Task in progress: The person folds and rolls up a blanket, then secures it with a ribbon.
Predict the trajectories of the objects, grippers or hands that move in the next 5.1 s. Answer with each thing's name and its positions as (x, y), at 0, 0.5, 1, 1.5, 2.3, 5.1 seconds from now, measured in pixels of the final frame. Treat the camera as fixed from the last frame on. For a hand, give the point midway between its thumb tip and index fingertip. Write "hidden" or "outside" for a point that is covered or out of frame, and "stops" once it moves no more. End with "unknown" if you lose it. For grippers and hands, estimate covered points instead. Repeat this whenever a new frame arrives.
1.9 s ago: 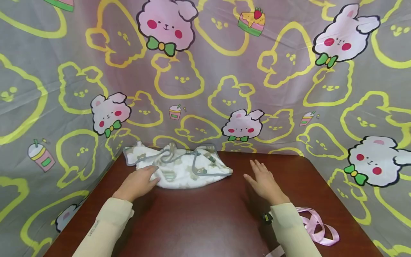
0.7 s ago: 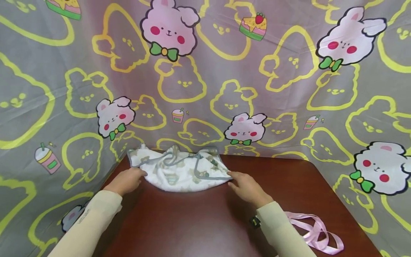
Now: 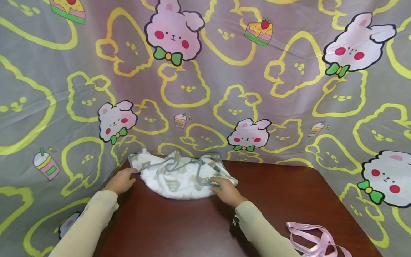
white bear-print blanket with gray trim: (181, 176) (182, 176) (183, 177) (184, 180) (189, 179) (195, 126)
left hand: (135, 176) (142, 170) (136, 177) (140, 175) (127, 172) (72, 74)
right hand: (210, 185) (205, 184) (209, 186) (216, 188) (239, 178) (315, 83)

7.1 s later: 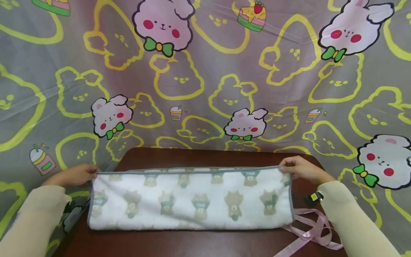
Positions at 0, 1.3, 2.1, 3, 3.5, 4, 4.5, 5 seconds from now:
white bear-print blanket with gray trim: (191, 200) (195, 193) stops
left hand: (96, 177) (120, 169) (124, 166) (118, 173) (124, 176) unknown
right hand: (279, 171) (265, 169) (267, 167) stops

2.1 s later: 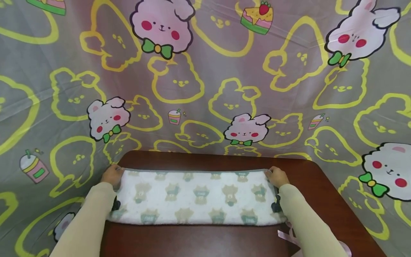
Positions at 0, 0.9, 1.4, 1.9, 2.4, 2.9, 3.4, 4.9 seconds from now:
left hand: (120, 170) (114, 177) (120, 181) unknown
right hand: (268, 173) (270, 173) (268, 173) (270, 175) (270, 175) (270, 175) (272, 178) (274, 194)

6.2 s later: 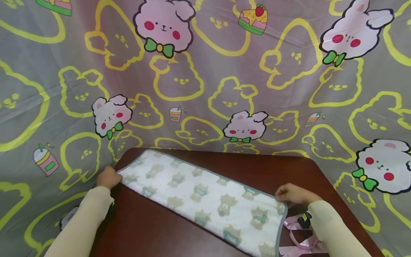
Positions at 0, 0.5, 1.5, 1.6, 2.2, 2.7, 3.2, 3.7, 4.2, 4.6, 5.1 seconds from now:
white bear-print blanket with gray trim: (194, 193) (194, 193) (193, 193) (194, 193) (194, 194) (195, 193) (194, 194) (195, 194) (195, 194) (204, 198) (215, 201)
left hand: (116, 177) (170, 192) (240, 241) (245, 244) outside outside (269, 249) (268, 243) (270, 238) (278, 240) (287, 245)
right hand: (276, 201) (275, 199) (275, 199) (275, 198) (277, 196) (277, 193) (278, 193) (279, 201) (277, 187) (282, 181) (296, 179)

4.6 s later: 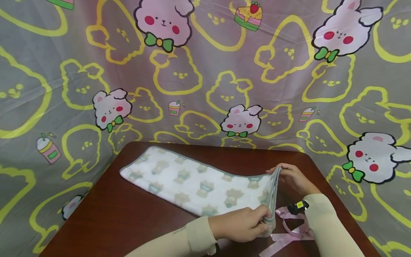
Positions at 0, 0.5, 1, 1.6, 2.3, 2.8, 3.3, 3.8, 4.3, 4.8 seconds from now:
white bear-print blanket with gray trim: (200, 188) (211, 190) (225, 196) (222, 196) (216, 196) (208, 189) (194, 180) (186, 179) (183, 184) (180, 185)
left hand: (270, 225) (278, 229) (295, 240) (273, 218) (213, 175) (192, 162) (170, 155) (155, 155) (148, 164) (143, 169)
right hand: (276, 172) (289, 170) (302, 170) (284, 157) (242, 141) (220, 131) (202, 130) (186, 134) (178, 142) (174, 147)

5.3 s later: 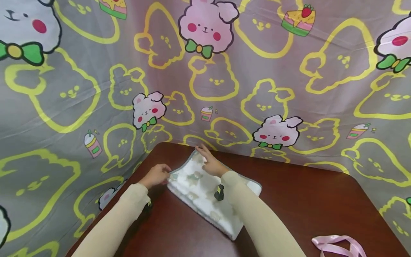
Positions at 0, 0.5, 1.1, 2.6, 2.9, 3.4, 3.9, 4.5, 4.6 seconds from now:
white bear-print blanket with gray trim: (208, 193) (214, 192) (213, 192) (218, 193) (220, 194) (220, 194) (221, 195) stops
left hand: (169, 175) (171, 176) (167, 181) (175, 178) (177, 177) (179, 175) (182, 171) (189, 168) (190, 167)
right hand: (200, 158) (237, 168) (254, 183) (260, 193) (262, 197) (263, 200) (265, 205) (268, 213) (269, 213)

